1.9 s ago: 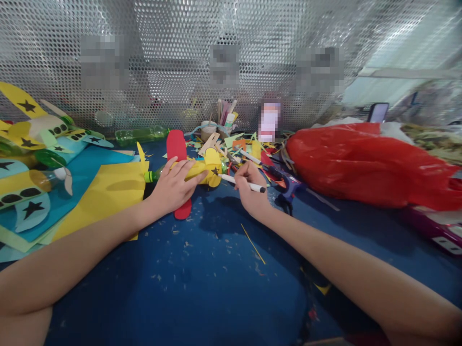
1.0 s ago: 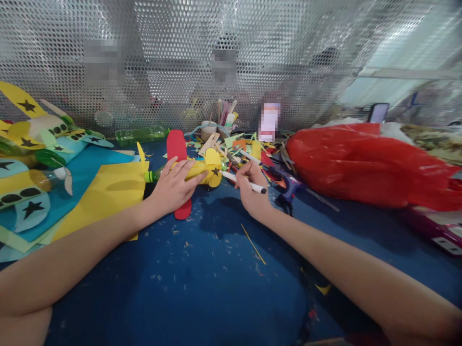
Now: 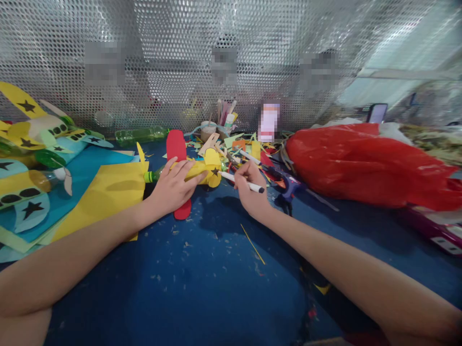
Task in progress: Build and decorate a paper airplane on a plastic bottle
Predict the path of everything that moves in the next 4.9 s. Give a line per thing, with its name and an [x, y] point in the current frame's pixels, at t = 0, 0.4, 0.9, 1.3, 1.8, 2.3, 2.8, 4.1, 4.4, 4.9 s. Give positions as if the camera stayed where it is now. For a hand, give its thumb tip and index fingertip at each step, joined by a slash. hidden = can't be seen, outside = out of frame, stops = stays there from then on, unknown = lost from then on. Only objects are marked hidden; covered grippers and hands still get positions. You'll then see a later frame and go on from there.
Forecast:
white marker with black end: [242, 182] [242, 181] [242, 181] [243, 181] [242, 181] [241, 181] [242, 182] [234, 182] [228, 189] [234, 188]
left hand: [194, 183]/[206, 173] [195, 183]/[207, 173] [195, 182]/[207, 172] [195, 182]/[207, 173] [194, 183]/[208, 173] [194, 182]/[206, 172] [194, 183]/[207, 173] [170, 165]/[167, 160] [170, 199]/[169, 191] [178, 160]/[174, 145]
right hand: [238, 175]/[239, 179] [238, 175]/[240, 179] [238, 175]/[239, 178] [239, 174]/[240, 179] [238, 175]/[240, 179] [237, 175]/[240, 179] [238, 175]/[240, 180] [239, 166]/[232, 180] [229, 178]/[224, 189] [229, 175]/[227, 190]

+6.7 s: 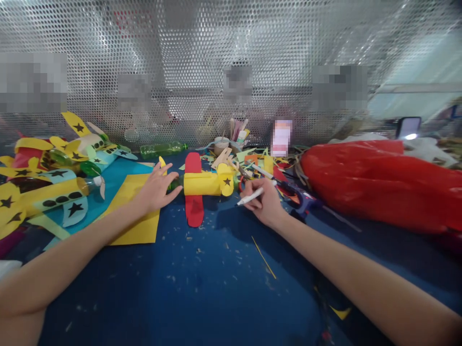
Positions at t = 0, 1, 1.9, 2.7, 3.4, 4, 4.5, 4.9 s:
white marker with black end: [252, 196] [230, 210] [228, 213] [230, 210] [240, 204] [242, 207] [241, 204] [255, 197]
yellow bottle airplane with red wings: [201, 184] [212, 192] stops
left hand: [181, 187]/[180, 180] [192, 208]/[197, 194] stops
right hand: [251, 181]/[254, 195] [221, 207]/[225, 208] [221, 210]/[223, 213] [223, 207]/[227, 208] [232, 200]/[237, 202] [234, 203]/[239, 205] [233, 200]/[238, 200] [249, 192]/[254, 195]

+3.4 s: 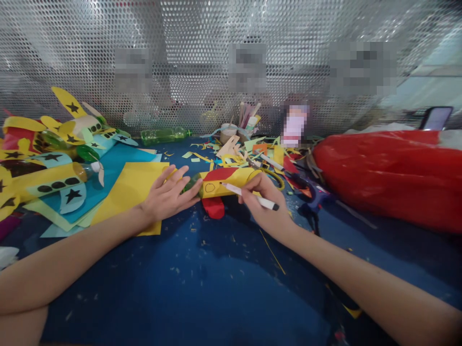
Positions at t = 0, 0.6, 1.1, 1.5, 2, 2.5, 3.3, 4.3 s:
white marker with black end: [251, 196] [253, 199] [252, 196] [269, 189] [260, 191] [265, 192] [240, 204] [235, 209]
right hand: [243, 191]/[248, 194] [244, 194]/[250, 197] [243, 191]/[249, 192] [261, 183]/[268, 187] [252, 185]/[258, 188] [257, 187]/[262, 192] [231, 205]/[237, 205] [232, 210]/[225, 215]

